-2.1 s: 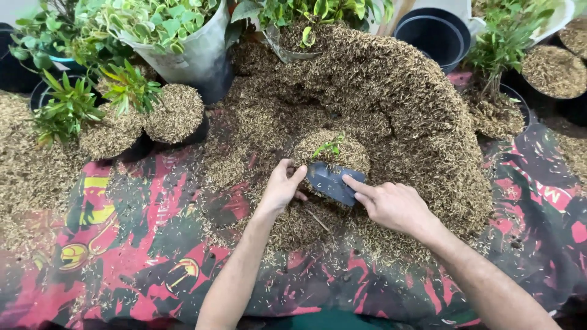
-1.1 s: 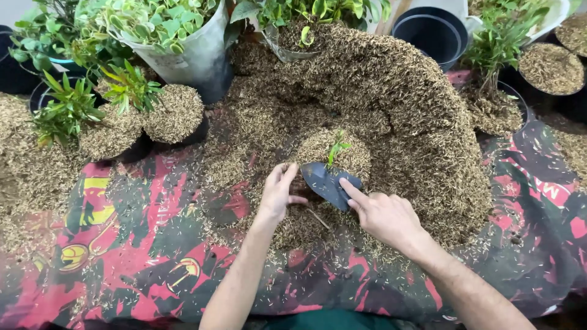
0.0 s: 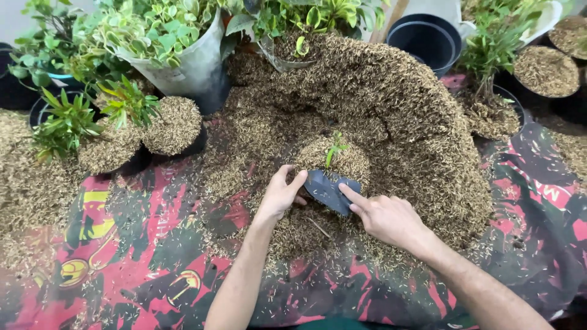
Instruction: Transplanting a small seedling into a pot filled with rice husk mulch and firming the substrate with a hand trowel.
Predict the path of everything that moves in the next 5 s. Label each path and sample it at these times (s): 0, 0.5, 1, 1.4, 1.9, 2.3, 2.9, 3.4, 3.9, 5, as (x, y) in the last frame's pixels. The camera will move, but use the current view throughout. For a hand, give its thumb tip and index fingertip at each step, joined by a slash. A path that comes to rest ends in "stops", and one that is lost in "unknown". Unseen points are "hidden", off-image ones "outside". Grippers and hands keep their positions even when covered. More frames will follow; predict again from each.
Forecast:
dark hand trowel: (338, 193) (352, 218) (339, 199) (339, 196) (337, 197) (348, 224) (344, 200) (340, 195) (339, 195) (343, 196)
left hand: (304, 173)/(296, 170) (300, 178)/(295, 175) (297, 176)/(289, 172) (306, 174)/(297, 167) (305, 173)/(297, 167) (303, 171)/(305, 178) (303, 187)/(307, 193) (310, 173)/(301, 174) stops
right hand: (356, 207)/(342, 190) (370, 235)/(359, 208) (353, 216)/(341, 196) (351, 213)/(342, 193) (351, 213)/(342, 193) (365, 244)/(354, 214) (356, 218)/(345, 198) (354, 214)/(344, 192) (352, 213)/(343, 190) (358, 212)/(345, 190)

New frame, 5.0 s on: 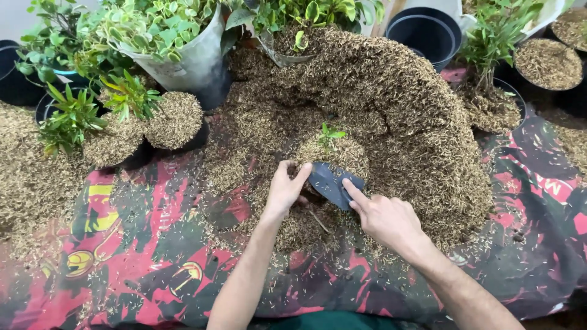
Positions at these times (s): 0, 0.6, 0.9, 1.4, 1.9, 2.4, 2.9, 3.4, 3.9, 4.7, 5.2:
dark hand trowel: (341, 188) (339, 183) (341, 184) (354, 210) (342, 187) (340, 182) (341, 187) (350, 207) (340, 186) (339, 182) (348, 206)
left hand: (311, 165)/(297, 167) (310, 162)/(296, 156) (313, 160)/(298, 156) (303, 175)/(305, 178) (311, 171)/(298, 170) (310, 165)/(300, 160) (305, 157)/(300, 160) (301, 179)/(302, 179) (310, 165)/(299, 168) (311, 164)/(301, 164) (299, 174)/(304, 179)
right hand: (355, 204)/(343, 183) (354, 199)/(342, 180) (353, 200)/(342, 180) (369, 229)/(360, 201) (356, 202)/(345, 182) (353, 195)/(343, 179) (359, 202)/(347, 183) (366, 222)/(354, 202) (353, 200)/(342, 182) (353, 197)/(343, 181) (364, 224)/(351, 203)

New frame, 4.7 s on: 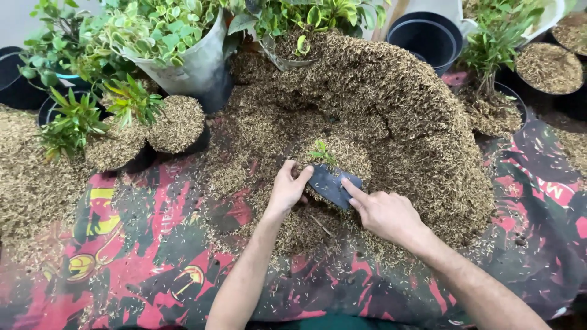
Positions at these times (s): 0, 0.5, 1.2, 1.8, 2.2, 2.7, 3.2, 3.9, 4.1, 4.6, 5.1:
dark hand trowel: (340, 188) (349, 212) (338, 192) (338, 190) (352, 217) (339, 200) (332, 190) (337, 209) (348, 214) (334, 194) (332, 189)
left hand: (311, 170)/(302, 169) (300, 179)/(305, 184) (310, 172)/(301, 173) (310, 172)/(301, 173) (296, 168)/(301, 172) (313, 190)/(315, 194) (303, 173)/(300, 173) (293, 162)/(297, 164) (300, 175)/(305, 180) (297, 169)/(297, 173) (303, 170)/(299, 169)
right hand: (354, 202)/(344, 186) (365, 230)/(352, 208) (351, 207)/(339, 188) (351, 204)/(339, 184) (367, 234)/(356, 212) (353, 216)/(341, 193) (343, 205)/(334, 185) (353, 229)/(342, 208) (362, 233)/(354, 204) (347, 208)/(337, 189) (346, 204)/(336, 185)

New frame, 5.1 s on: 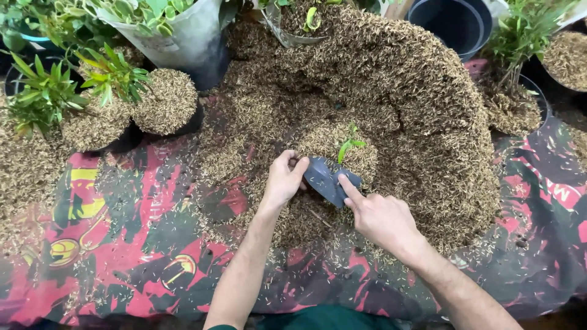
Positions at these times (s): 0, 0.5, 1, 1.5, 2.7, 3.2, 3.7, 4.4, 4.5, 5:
dark hand trowel: (337, 184) (348, 209) (343, 195) (339, 187) (345, 199) (338, 186) (339, 189) (352, 203) (349, 195) (343, 180)
left hand: (305, 160)/(300, 158) (301, 155)/(302, 157) (303, 174)/(308, 175) (308, 157)/(304, 160) (304, 181)/(309, 183) (309, 157)/(300, 151) (306, 150)/(306, 154) (308, 180)/(310, 185) (308, 178)/(309, 181) (311, 158)/(302, 156)
right hand: (352, 202)/(341, 180) (364, 228)/(352, 203) (353, 214)/(345, 190) (349, 203)/(340, 182) (356, 218)/(345, 196) (348, 206)/(341, 185) (349, 207)/(343, 186) (363, 222)/(354, 199) (361, 214)/(351, 190) (351, 200)/(345, 179)

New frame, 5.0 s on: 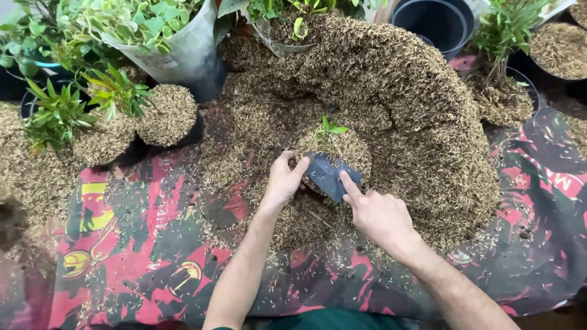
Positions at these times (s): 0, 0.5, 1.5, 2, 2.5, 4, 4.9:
dark hand trowel: (338, 180) (341, 181) (337, 178) (337, 176) (346, 198) (369, 185) (376, 192)
left hand: (308, 161)/(300, 160) (302, 154)/(301, 159) (308, 159)/(296, 159) (305, 160)/(295, 158) (317, 218)/(321, 213) (308, 178)/(302, 171) (302, 179)/(292, 170)
right hand: (347, 199)/(341, 179) (350, 203)/(343, 182) (344, 197)/(338, 179) (344, 195)/(336, 176) (363, 233)/(353, 201) (376, 210)/(381, 188) (389, 215)/(394, 198)

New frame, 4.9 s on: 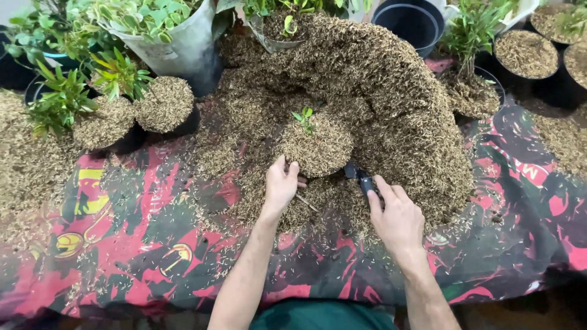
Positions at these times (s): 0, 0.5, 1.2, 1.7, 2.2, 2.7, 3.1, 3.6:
black pot with small seedling and rice husks: (316, 145) (312, 146) (176, 170) (107, 184) (90, 179) stops
left hand: (293, 163)/(283, 156) (284, 165)/(277, 154) (166, 198)/(170, 198) (109, 212)/(114, 216) (91, 209)/(97, 209) (80, 208)/(87, 205) (186, 186)/(196, 189) (286, 176)/(289, 182)
right hand: (371, 194)/(376, 179) (373, 193)/(370, 183) (322, 204)/(318, 194) (320, 213)/(315, 199) (319, 212)/(314, 200) (320, 212)/(317, 199) (318, 213)/(313, 201) (410, 127)/(403, 118)

